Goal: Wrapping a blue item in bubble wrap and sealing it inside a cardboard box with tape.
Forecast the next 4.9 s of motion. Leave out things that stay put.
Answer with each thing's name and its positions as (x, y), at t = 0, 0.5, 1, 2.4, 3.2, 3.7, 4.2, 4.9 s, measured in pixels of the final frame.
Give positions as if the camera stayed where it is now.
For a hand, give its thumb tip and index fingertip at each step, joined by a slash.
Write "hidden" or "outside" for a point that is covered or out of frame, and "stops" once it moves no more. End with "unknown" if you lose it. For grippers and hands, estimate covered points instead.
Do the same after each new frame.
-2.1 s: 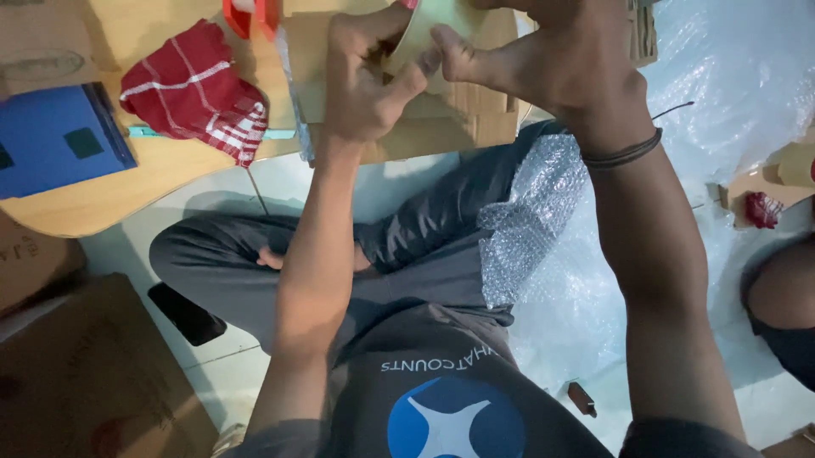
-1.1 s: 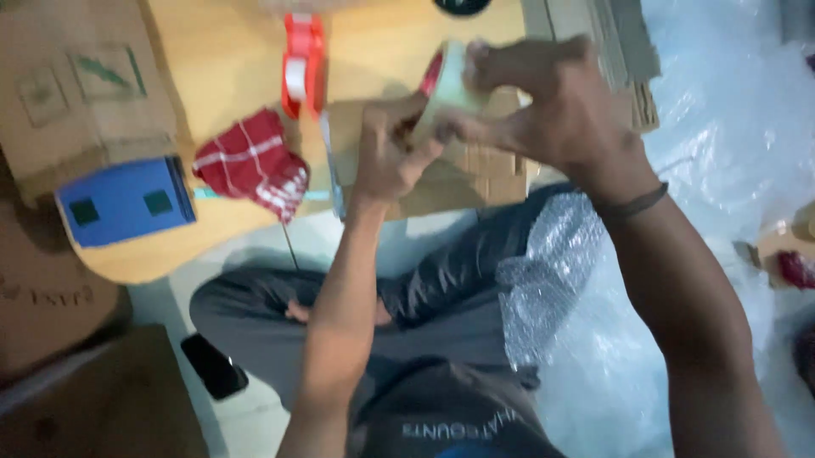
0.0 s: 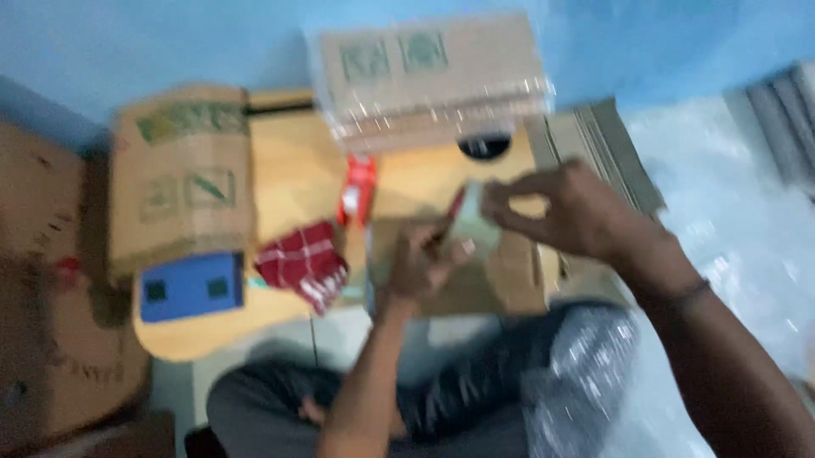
roll of clear packing tape: (469, 221) (453, 171) (471, 244) (490, 252) (487, 263) stops
left hand: (475, 250)/(453, 260) (450, 204)/(438, 211) (474, 265)/(458, 285) (482, 280)/(481, 293) (484, 288)/(483, 297) (491, 294)/(484, 303) (493, 297)/(486, 307) (492, 299)/(490, 302)
right hand: (487, 220)/(489, 203) (457, 194)/(473, 156) (487, 236)/(489, 223) (508, 287)/(488, 263) (504, 268)/(484, 276) (502, 290)/(489, 275) stops

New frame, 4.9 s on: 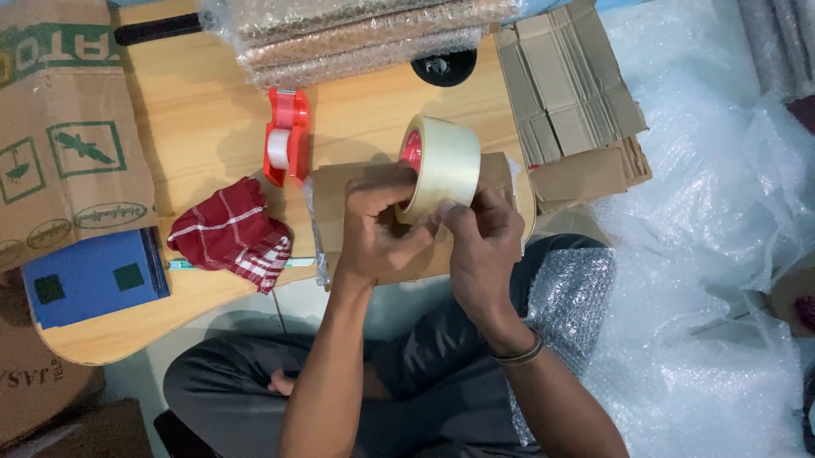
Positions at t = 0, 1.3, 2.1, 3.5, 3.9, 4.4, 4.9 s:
roll of clear packing tape: (439, 167) (436, 166) (434, 186) (438, 178) (437, 167) stops
left hand: (438, 212)/(436, 215) (429, 209)/(432, 209) (427, 234)/(419, 235) (416, 212)/(420, 226) (415, 195)/(413, 228) (418, 190)/(408, 232) (414, 183)/(404, 232)
right hand: (448, 204)/(438, 184) (458, 203)/(440, 196) (470, 206)/(451, 201) (473, 194)/(443, 203) (472, 208)/(442, 199) (463, 214)/(445, 192) (460, 202)/(443, 189)

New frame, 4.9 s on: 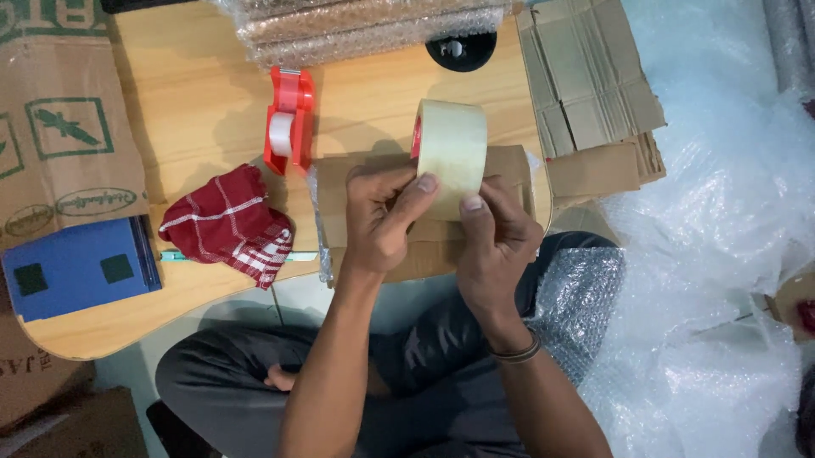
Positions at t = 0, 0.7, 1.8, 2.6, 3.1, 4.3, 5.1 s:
roll of clear packing tape: (450, 155) (440, 160) (447, 161) (445, 168) (445, 164) (444, 171) (448, 173)
left hand: (428, 175)/(414, 227) (433, 171)/(404, 229) (434, 180)/(402, 218) (425, 181)/(410, 214) (461, 211)/(446, 207) (468, 219)/(448, 219) (468, 215)/(453, 217)
right hand: (474, 196)/(456, 181) (500, 169)/(455, 199) (483, 195)/(472, 188) (469, 166)/(481, 167) (489, 177)/(487, 159) (495, 176)/(462, 164) (480, 164)/(477, 149)

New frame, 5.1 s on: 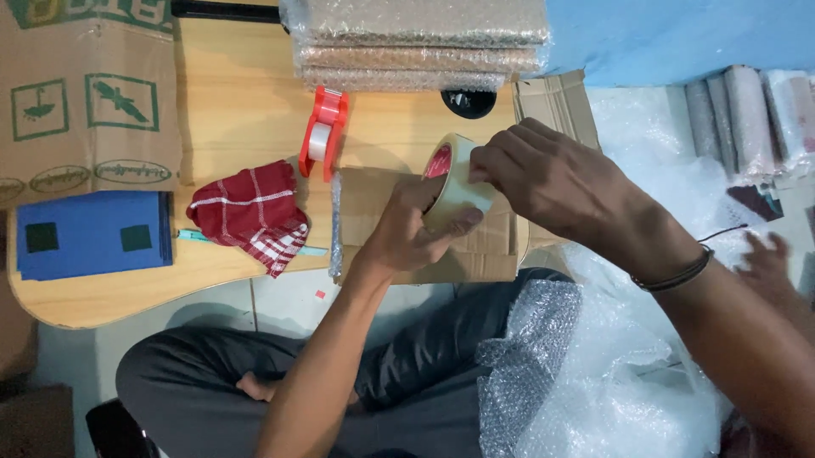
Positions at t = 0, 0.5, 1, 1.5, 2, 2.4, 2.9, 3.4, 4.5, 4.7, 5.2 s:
roll of clear packing tape: (457, 182) (462, 191) (471, 190) (467, 197) (457, 192) (462, 200) (476, 195) (468, 200) (421, 217) (422, 218) (415, 223)
left hand: (472, 218)/(458, 220) (472, 223)/(458, 224) (472, 224)/(457, 227) (478, 223)/(452, 232) (443, 186)/(429, 193) (469, 208)/(432, 190) (478, 238)/(459, 200) (483, 247)/(449, 197) (435, 260)/(414, 234) (431, 261)/(408, 240) (413, 267)/(389, 250)
right hand: (483, 177)/(482, 164) (507, 171)/(492, 165) (522, 140)/(524, 140) (557, 128)/(530, 145) (599, 183)/(571, 191) (603, 223)/(577, 226) (592, 253)/(566, 250) (511, 265)/(551, 254) (471, 252)/(507, 248) (492, 272)/(512, 254) (487, 253)/(496, 256)

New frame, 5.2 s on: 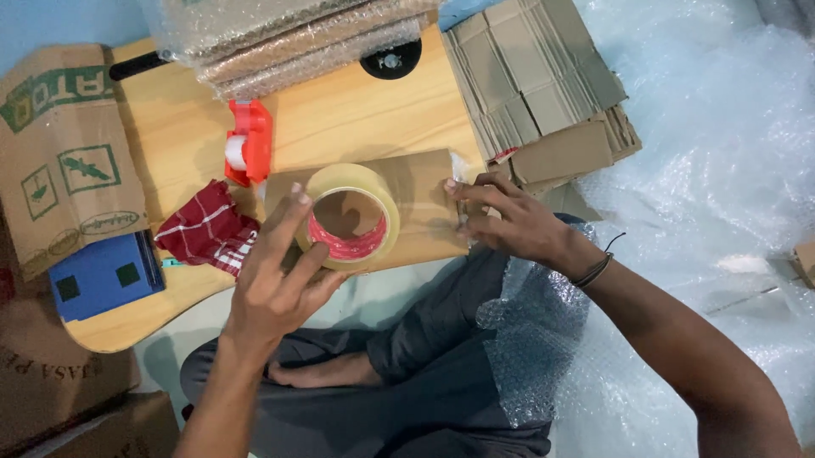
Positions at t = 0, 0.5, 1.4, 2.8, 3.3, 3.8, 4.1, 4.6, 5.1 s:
roll of clear packing tape: (346, 216) (348, 210) (347, 212) (347, 226) (342, 201) (345, 200) (343, 195) (334, 193) (300, 156)
flat cardboard package with bubble wrap inside: (367, 210) (368, 205) (362, 202) (373, 189) (375, 183) (380, 177) (385, 174) (382, 168) (391, 161)
left hand: (354, 257)/(324, 246) (345, 248)/(323, 242) (342, 254)/(322, 244) (332, 232)/(323, 236) (378, 254)/(335, 219) (375, 238)/(330, 183) (357, 243)/(326, 194) (363, 238)/(326, 197) (351, 199)/(325, 178)
right hand: (462, 226)/(466, 228) (458, 229)/(464, 226) (462, 251)/(462, 231) (438, 238)/(442, 224) (445, 248)/(446, 217) (442, 240)/(447, 220) stops

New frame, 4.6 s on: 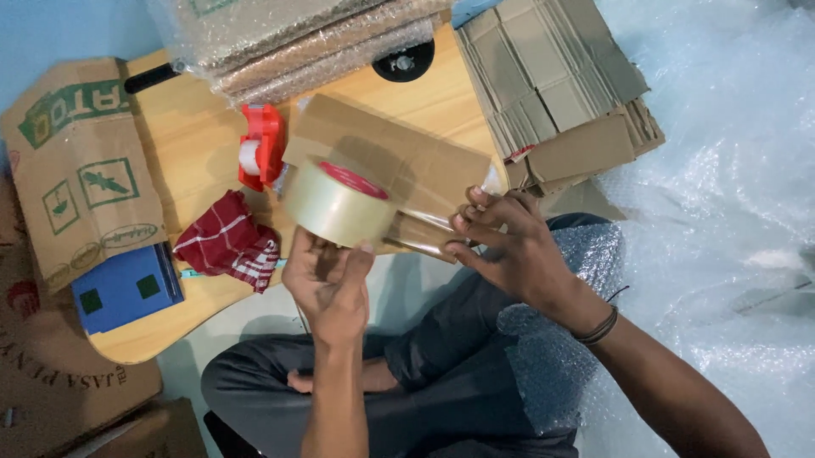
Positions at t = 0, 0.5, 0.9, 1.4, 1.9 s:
roll of clear packing tape: (337, 202) (303, 167) (296, 160) (296, 162) (311, 165)
left hand: (367, 247)/(330, 207) (355, 208)/(328, 188) (342, 197)/(306, 177) (350, 179)/(307, 169) (363, 178)/(319, 165)

